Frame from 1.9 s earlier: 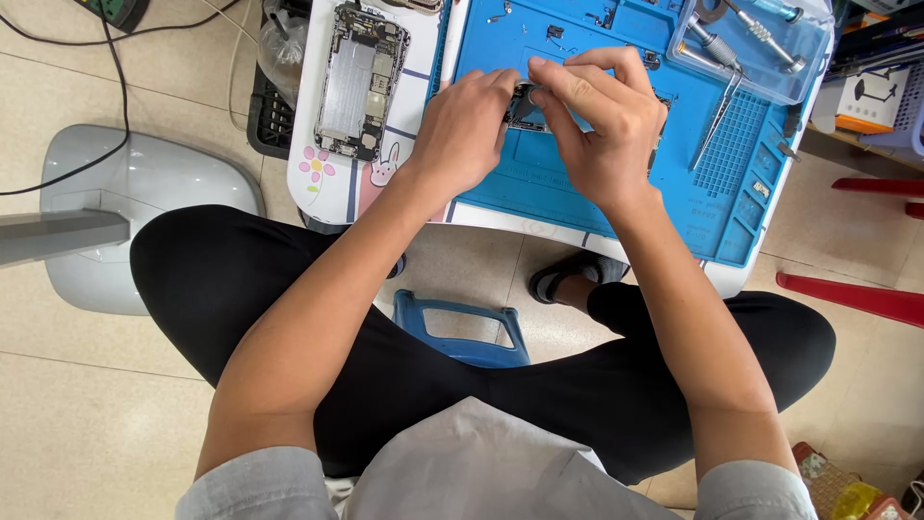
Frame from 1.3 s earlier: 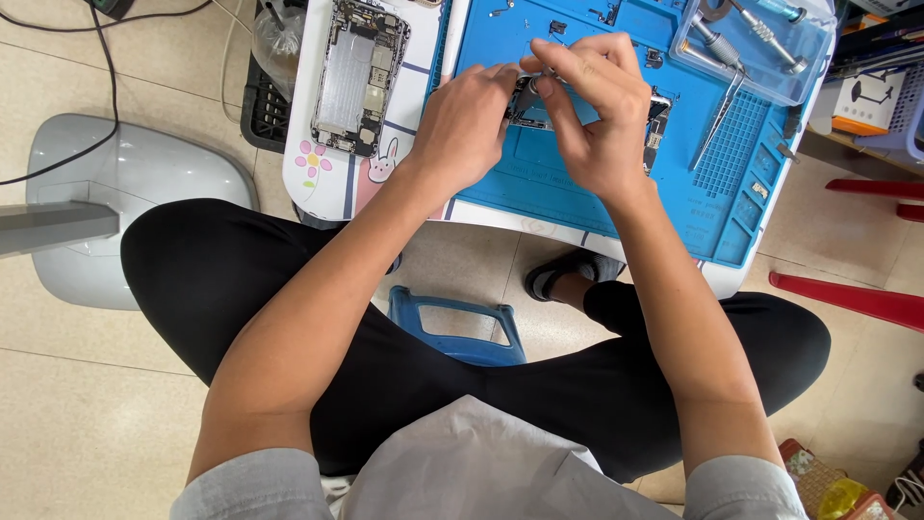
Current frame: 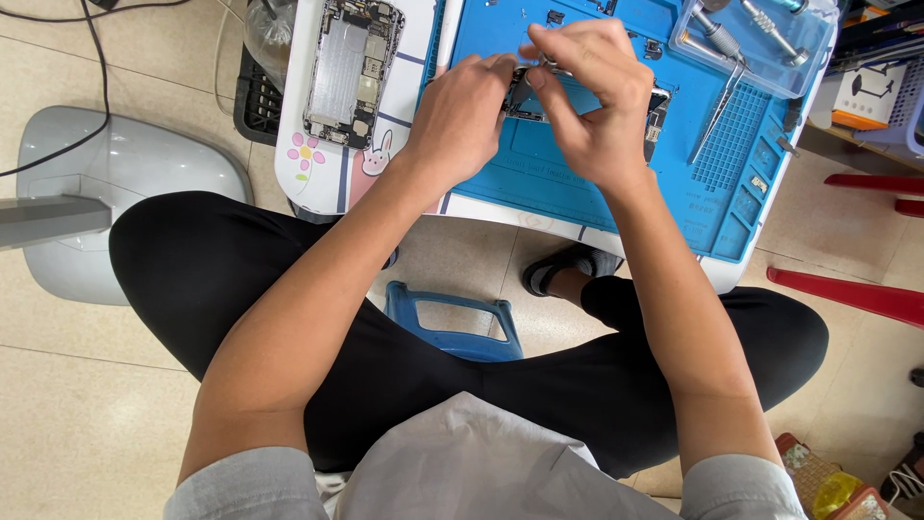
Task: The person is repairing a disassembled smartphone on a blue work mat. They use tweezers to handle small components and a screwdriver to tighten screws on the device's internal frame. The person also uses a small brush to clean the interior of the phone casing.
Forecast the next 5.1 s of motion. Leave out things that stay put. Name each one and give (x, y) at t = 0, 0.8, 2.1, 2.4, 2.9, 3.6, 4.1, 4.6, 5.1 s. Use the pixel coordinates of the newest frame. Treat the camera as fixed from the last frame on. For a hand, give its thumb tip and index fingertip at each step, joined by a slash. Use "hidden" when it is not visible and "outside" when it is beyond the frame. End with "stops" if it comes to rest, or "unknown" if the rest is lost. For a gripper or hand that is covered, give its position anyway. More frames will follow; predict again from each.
silver phone rear housing: (583, 98) (581, 98) (632, 110) (704, 165) (755, 206) (733, 200) (735, 191) (720, 173) (716, 160)
thick silver precision screwdriver: (539, 66) (541, 74) (652, 193) (637, 257) (650, 306) (649, 288) (661, 282) (664, 261) (675, 242)
left hand: (493, 105)/(510, 77) (492, 105)/(508, 86) (550, 126)/(542, 128) (604, 187)/(606, 190) (623, 245)/(618, 236) (625, 237)/(652, 214) (631, 223)/(642, 216) (622, 201)/(641, 192) (623, 184)/(641, 169)
right hand: (533, 65)/(533, 34) (523, 69)/(535, 46) (608, 178)/(621, 166) (617, 209)/(614, 217) (640, 254)/(633, 248) (648, 230)/(630, 250) (635, 228)/(642, 228) (645, 212)/(642, 212) (651, 204)/(653, 204)

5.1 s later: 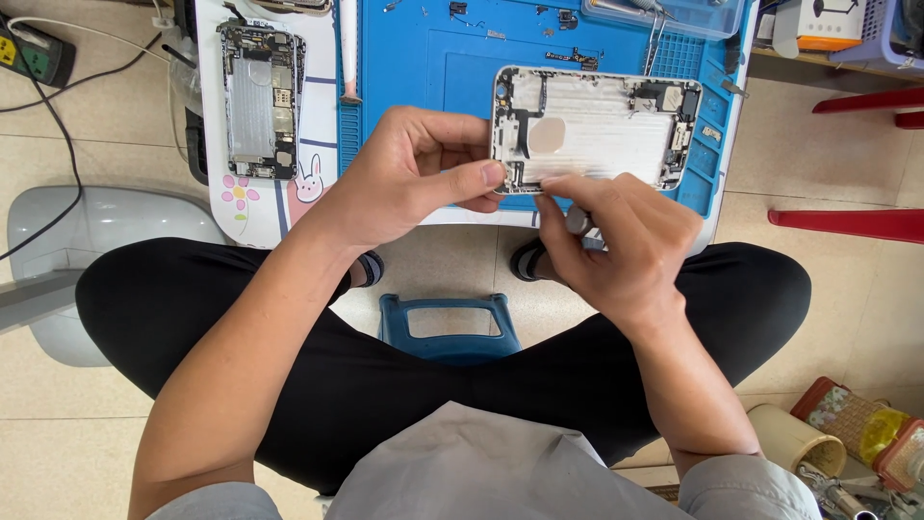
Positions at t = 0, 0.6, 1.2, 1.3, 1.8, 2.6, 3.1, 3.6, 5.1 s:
silver phone rear housing: (596, 131) (589, 140) (556, 152) (553, 155) (528, 175) (523, 175) (523, 174) (522, 175) (610, 157)
thick silver precision screwdriver: (579, 221) (566, 229) (541, 218) (540, 216) (557, 201) (577, 209) (571, 214) (583, 210) (540, 247)
left hand: (504, 174)/(529, 154) (507, 176)/(528, 171) (503, 175)/(520, 154) (496, 172)/(498, 91) (497, 162)/(511, 150) (516, 213)/(527, 152) (519, 213)/(513, 163) (508, 207)/(522, 156) (507, 184)/(489, 170)
right hand: (549, 187)/(549, 186) (542, 188)/(533, 197) (512, 190)/(522, 203) (512, 188)/(521, 200) (518, 200)/(519, 194) (521, 205)/(529, 201) (522, 210)/(526, 203) (520, 207)/(529, 201) (569, 186)/(527, 195)

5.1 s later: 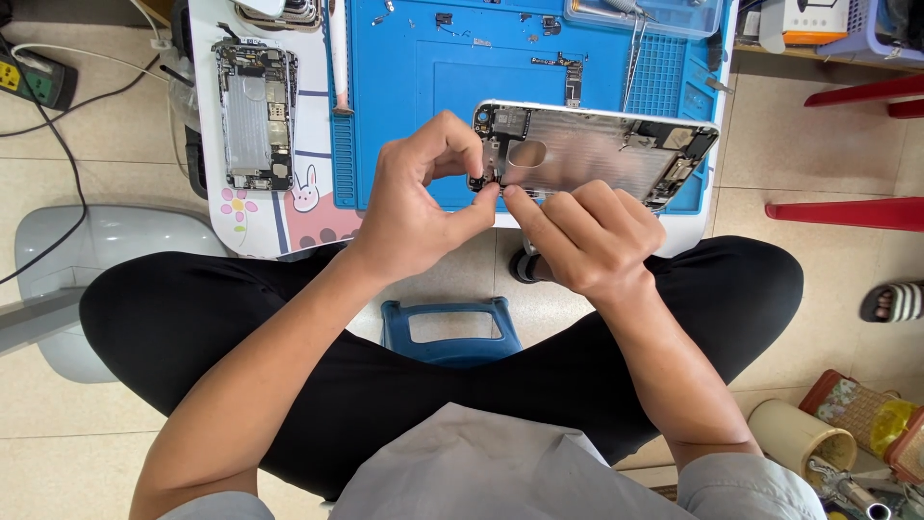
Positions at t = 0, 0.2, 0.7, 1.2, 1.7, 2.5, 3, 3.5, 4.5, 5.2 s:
silver phone rear housing: (592, 156) (583, 145) (534, 104) (480, 47) (503, 73) (471, 30) (484, 96) (501, 147) (483, 133) (490, 117)
thick silver precision screwdriver: (531, 247) (531, 232) (531, 200) (739, 26) outside outside stops
curved metal tweezers: (632, 64) (632, 64) (632, 64) (632, 64) (632, 64) (632, 64) (733, 112) (794, 83) (724, 86) (724, 86)
left hand: (495, 186)/(476, 173) (492, 174)/(474, 160) (465, 151)/(446, 130) (432, 119)/(388, 57) (458, 150)/(418, 55) (455, 138)/(413, 63) (438, 150)/(428, 89) (440, 156)/(463, 101) (422, 145)/(449, 84) (427, 156)/(438, 107)
right hand: (554, 185)/(515, 196) (541, 184)/(508, 182) (535, 159)/(508, 154) outside/(719, 19) outside (651, 9)/(662, 1) (781, 87)/(765, 55) (762, 80)/(735, 93) (711, 72)/(703, 71) (709, 71)/(703, 67)

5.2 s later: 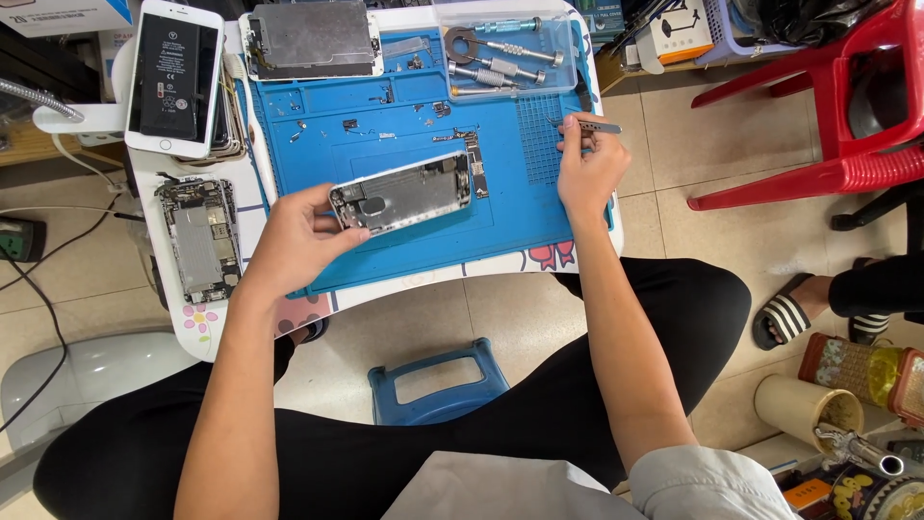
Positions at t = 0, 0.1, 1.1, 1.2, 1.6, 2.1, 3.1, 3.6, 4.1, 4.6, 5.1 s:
curved metal tweezers: (591, 126) (590, 125) (440, 147) (441, 151) (443, 148) (440, 151) (430, 209) (429, 207) (426, 169) (446, 147) (442, 146)
left hand: (354, 239)/(356, 196) (358, 234)/(359, 191) (358, 219)/(371, 202) (364, 231)/(371, 201) (368, 177)/(367, 164) (373, 175)/(382, 167) (373, 174)/(378, 166) (374, 175)/(377, 167) (377, 175)/(371, 156) (354, 176)/(357, 178) (354, 217)/(351, 188)
right hand: (574, 117)/(569, 115) (574, 117)/(569, 115) (416, 149)/(412, 157) (419, 153)/(414, 159) (419, 152)/(416, 156) (417, 154)/(414, 160) (405, 191)/(391, 193) (410, 191)/(392, 197) (413, 165)/(405, 169) (415, 148)/(412, 145) (410, 146)/(407, 144)

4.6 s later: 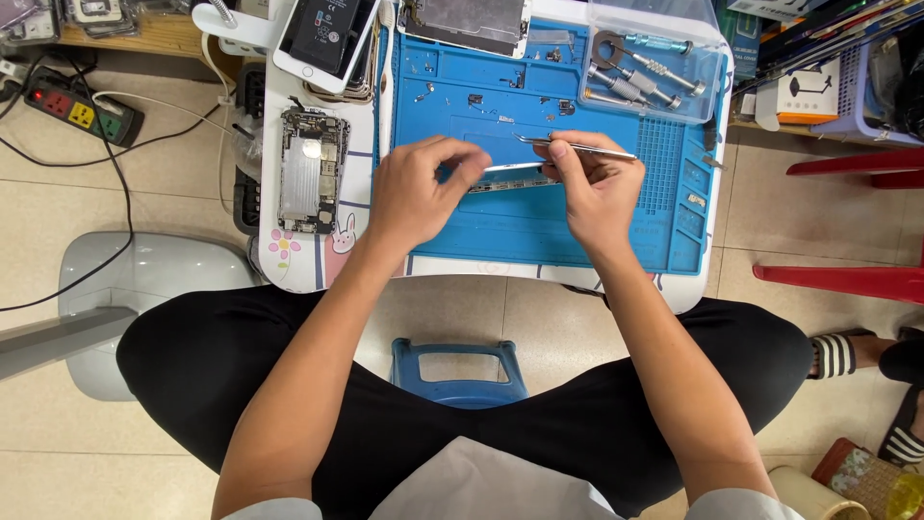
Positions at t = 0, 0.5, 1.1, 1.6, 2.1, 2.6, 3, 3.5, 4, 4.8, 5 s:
thick silver precision screwdriver: (645, 85) (645, 85) (645, 85) (645, 85) (645, 85) (645, 85) (645, 85) (645, 85) (645, 85) (643, 80) (701, 72)
curved metal tweezers: (580, 147) (581, 146) (520, 191) (514, 191) (515, 192) (517, 191) (516, 191) (541, 191) (612, 238) (606, 242) (606, 242)
left hand: (491, 151)/(484, 154) (456, 190)/(462, 162) (460, 191)/(465, 160) (458, 191)/(466, 165) (459, 192)/(467, 163) (458, 192)/(466, 163) (459, 191)/(467, 164) (456, 191)/(467, 166) (457, 187)/(465, 167) (460, 188)/(468, 161) (462, 187)/(467, 157)
right hand: (551, 140)/(547, 136) (552, 137)/(546, 134) (501, 190)/(496, 186) (499, 190)/(494, 185) (498, 191)/(496, 185) (498, 189)/(495, 185) (499, 190)/(496, 186) (516, 190)/(511, 195) (616, 252)/(611, 238) (662, 95)/(667, 86) (710, 67)/(706, 71)

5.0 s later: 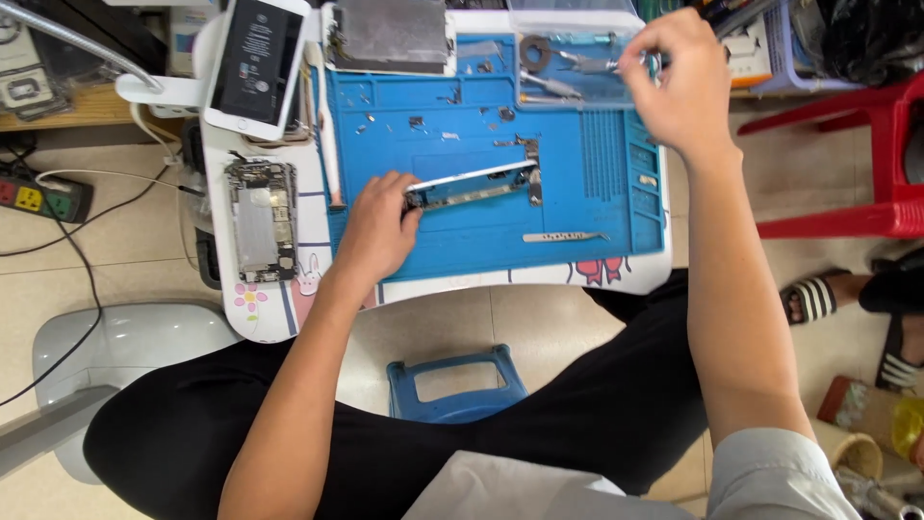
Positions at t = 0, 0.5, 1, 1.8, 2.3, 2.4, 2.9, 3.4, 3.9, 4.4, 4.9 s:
thick silver precision screwdriver: (624, 65) (632, 210) (642, 229) (655, 219) (610, 223) (610, 218) (482, 200) (443, 208) (426, 197) stops
right hand: (632, 58)/(629, 62) (617, 209)/(622, 204) (624, 230)/(633, 228) (600, 212)/(659, 224) (571, 214)/(595, 221) (566, 217)/(626, 207) (461, 220)/(495, 153) (447, 213)/(437, 183) (439, 178)/(425, 165) (434, 183)/(417, 175) (436, 185)/(416, 176)

